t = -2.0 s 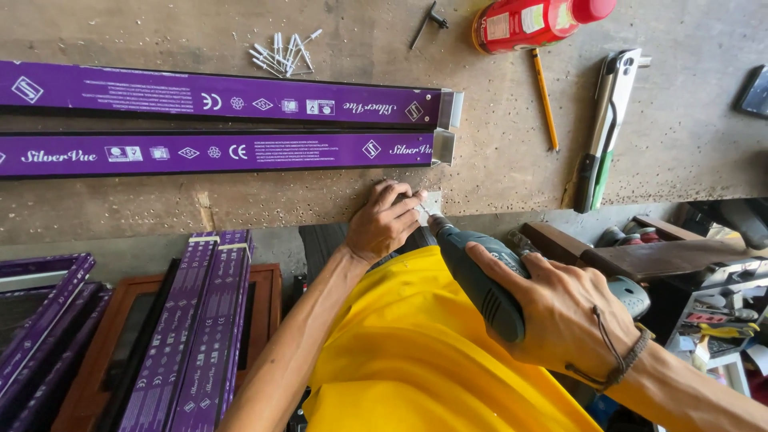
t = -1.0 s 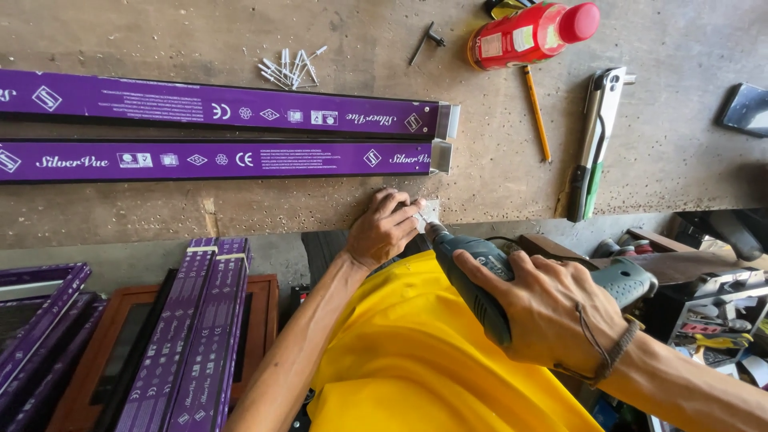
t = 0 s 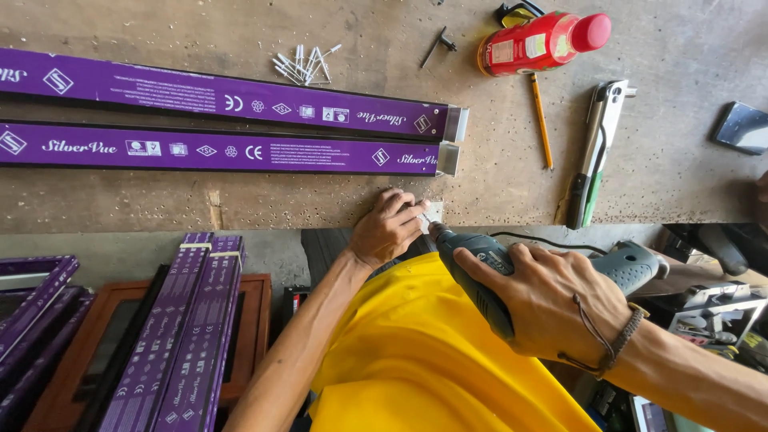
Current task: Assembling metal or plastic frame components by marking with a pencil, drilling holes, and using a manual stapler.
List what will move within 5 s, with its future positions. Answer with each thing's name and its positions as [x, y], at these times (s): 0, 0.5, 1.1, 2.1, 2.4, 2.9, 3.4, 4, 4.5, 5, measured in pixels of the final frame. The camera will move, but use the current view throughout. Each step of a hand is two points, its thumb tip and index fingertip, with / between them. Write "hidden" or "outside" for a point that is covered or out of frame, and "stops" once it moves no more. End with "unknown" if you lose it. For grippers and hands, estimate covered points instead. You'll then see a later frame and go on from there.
dark teal electric drill: [492, 276] [496, 281] [665, 236] [631, 176] stops
small metal angle bracket: [432, 215] [433, 215] [319, 269] [434, 225] [474, 214] [465, 189] [445, 193] stops
long purple frame profile: [220, 151] [220, 151] [220, 151] [220, 151] [220, 151] [89, 180] [122, 198] [128, 195] [137, 196] [163, 196]
left hand: [425, 226]/[422, 221] [424, 227]/[423, 222] [326, 281]/[316, 275] [450, 239]/[435, 204] [474, 230]/[478, 197] [348, 187]/[371, 150] [389, 196]/[445, 164] [391, 181]/[456, 170] [383, 185]/[432, 183] [380, 196]/[431, 182]
right hand: [493, 312]/[457, 250] [505, 330]/[470, 252] [631, 284]/[663, 244] [574, 227]/[586, 202] [469, 236]/[476, 192] [448, 221]/[489, 187] [436, 206]/[447, 205] [428, 205]/[431, 208] [434, 207]/[436, 204] [427, 207]/[430, 207]

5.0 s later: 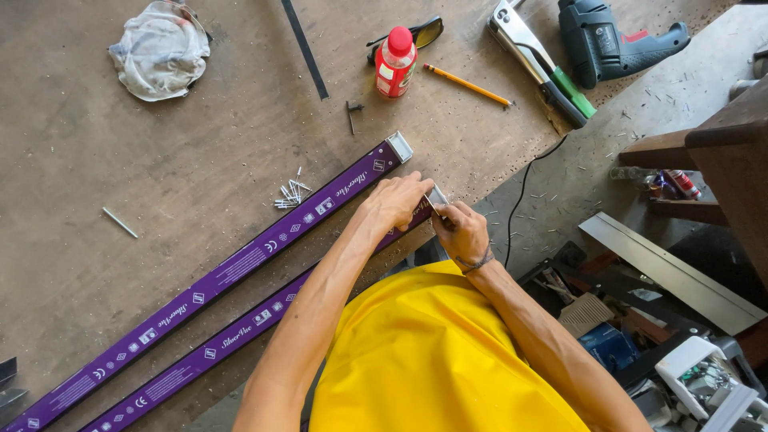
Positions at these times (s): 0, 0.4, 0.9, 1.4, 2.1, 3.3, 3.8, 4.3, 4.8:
long purple frame profile: [252, 326] [261, 312] [267, 309] [203, 343] [201, 327] [232, 300] [228, 298] [229, 302] [244, 299]
left hand: [398, 231]/[426, 193] [399, 230]/[424, 198] [399, 229]/[425, 197] [416, 233]/[433, 195] [421, 236]/[438, 201] [403, 230]/[424, 201] stops
right hand: [434, 213]/[436, 211] [436, 212]/[437, 212] [435, 211]/[438, 212] [390, 177]/[381, 165] [371, 139]/[363, 134] [430, 215]/[424, 210] [427, 218]/[423, 215] [430, 220]/[422, 218] [437, 219]/[440, 213]

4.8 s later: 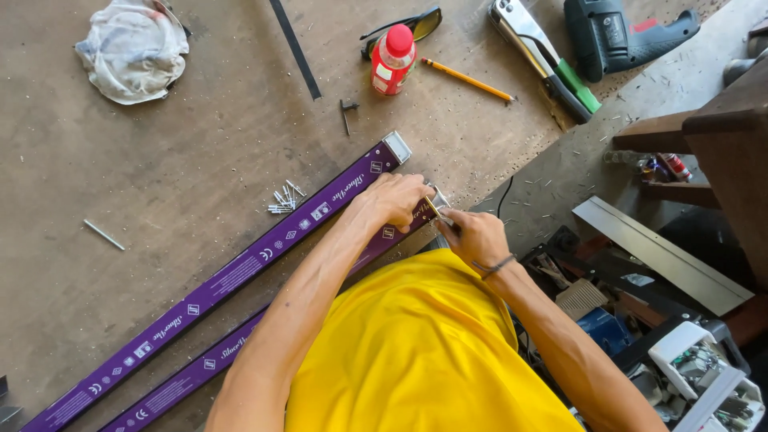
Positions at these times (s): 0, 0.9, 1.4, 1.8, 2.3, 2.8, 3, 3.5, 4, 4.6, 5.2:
small metal angle bracket: [436, 203] [431, 204] [432, 203] [434, 201] [432, 204] [435, 202] [435, 203] [450, 200] [456, 198] [446, 200] [437, 206]
hand riveter with green and black handles: [542, 60] [542, 60] [535, 41] [554, 37] [680, 151] [601, 160] [528, 240] [492, 258] [488, 258] [473, 253] [471, 266]
long purple frame profile: [248, 334] [269, 320] [270, 319] [258, 328] [246, 336] [246, 337] [246, 337] [259, 335] [265, 334] [251, 336] [286, 316]
left hand: [403, 231]/[428, 202] [400, 233]/[426, 206] [401, 229]/[427, 207] [403, 223]/[427, 201] [400, 228]/[428, 196] [406, 231]/[424, 206] [407, 230]/[424, 207] [426, 228]/[437, 204] [437, 232]/[440, 204] [416, 220]/[431, 207] [406, 221]/[420, 209]
right hand: [440, 222]/[443, 215] [588, 63]/[610, 40] [509, 69]/[531, 47] [556, 55]/[563, 40] [635, 151]/[656, 131] [543, 162]/[554, 171] [520, 261]/[522, 275] [508, 289]/[486, 278] [507, 286]/[486, 274] [486, 292]/[475, 273] [465, 283]/[470, 258]

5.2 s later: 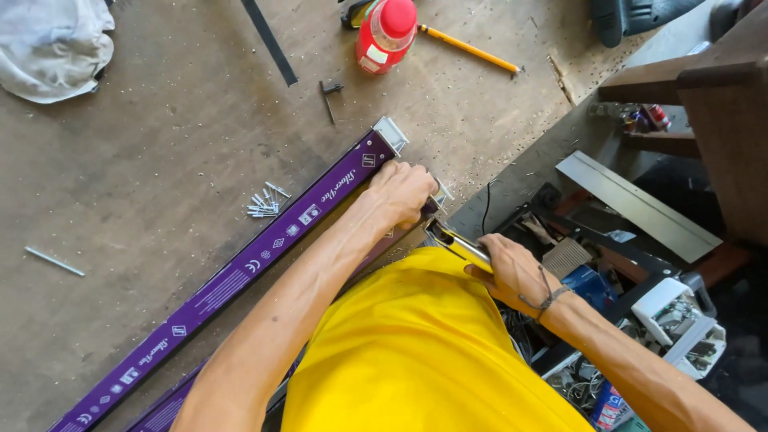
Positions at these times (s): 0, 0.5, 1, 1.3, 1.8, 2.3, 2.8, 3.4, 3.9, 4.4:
hand riveter with green and black handles: [478, 256] [477, 258] [480, 257] [477, 258] [478, 261] [468, 260] [468, 259] [476, 255] [493, 253] [559, 265]
long purple frame profile: [288, 330] [289, 330] [290, 328] [289, 327] [285, 325] [325, 292] [326, 285] [338, 278] [237, 356] [228, 367]
left hand: [408, 214]/[421, 199] [413, 205]/[421, 198] [409, 209]/[422, 201] [408, 211]/[422, 201] [406, 212]/[421, 202] [405, 212]/[423, 203] [404, 215]/[424, 200] [405, 221]/[425, 199] [409, 226]/[435, 184] [266, 194]/[276, 185]
right hand: [473, 275]/[476, 247] [474, 278]/[477, 250] [474, 272]/[479, 243] [465, 272]/[473, 253] [496, 288]/[477, 256] [454, 278]/[469, 258] [464, 276]/[471, 258] [469, 276]/[474, 256] [477, 268]/[494, 268] [559, 276]/[564, 262]

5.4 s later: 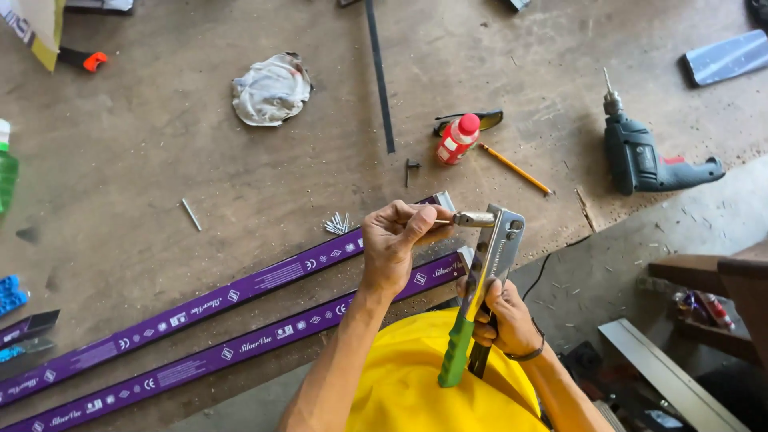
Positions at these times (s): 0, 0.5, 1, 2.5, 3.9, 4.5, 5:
hand riveter with green and black handles: [482, 288] [482, 280] [421, 259] [494, 308] [492, 301] [493, 312] [487, 295]
long purple frame profile: [246, 349] [246, 349] [246, 349] [267, 352] [272, 363] [274, 364] [278, 364]
small silver blind rivet: [442, 221] [436, 214] [361, 195] hidden hidden hidden hidden
left hand: [434, 211]/[432, 221] [431, 210]/[429, 211] [449, 270]/[357, 192] [442, 280]/[465, 254] [441, 268]/[459, 259] [437, 264]/[459, 258] [435, 261]/[458, 256]
right hand: [495, 279]/[468, 294] [488, 267]/[474, 295] [411, 290]/[417, 300] [483, 318]/[495, 331] [484, 325]/[496, 312] [502, 334]/[506, 316] [471, 312]/[488, 310]

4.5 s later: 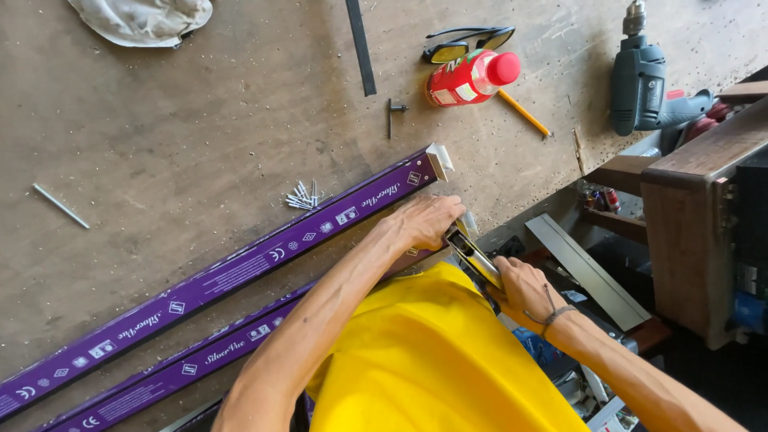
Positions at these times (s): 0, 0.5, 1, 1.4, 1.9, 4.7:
small metal angle bracket: [468, 223] [470, 221] [468, 223] [468, 222] [466, 224] [431, 151]
hand riveter with green and black handles: [484, 271] [485, 264] [482, 266] [485, 263] [490, 266] [574, 109]
long purple frame profile: [242, 342] [245, 341] [244, 342] [244, 338] [244, 341] [191, 295]
left hand: [429, 233]/[453, 224] [428, 232]/[453, 223] [429, 236]/[451, 222] [430, 235]/[453, 224] [435, 238]/[468, 212] outside
right hand: [494, 293]/[496, 274] [471, 285]/[487, 278] [481, 286]/[495, 270] [492, 298]/[491, 279] [474, 288]/[490, 278] [366, 338]/[374, 305]

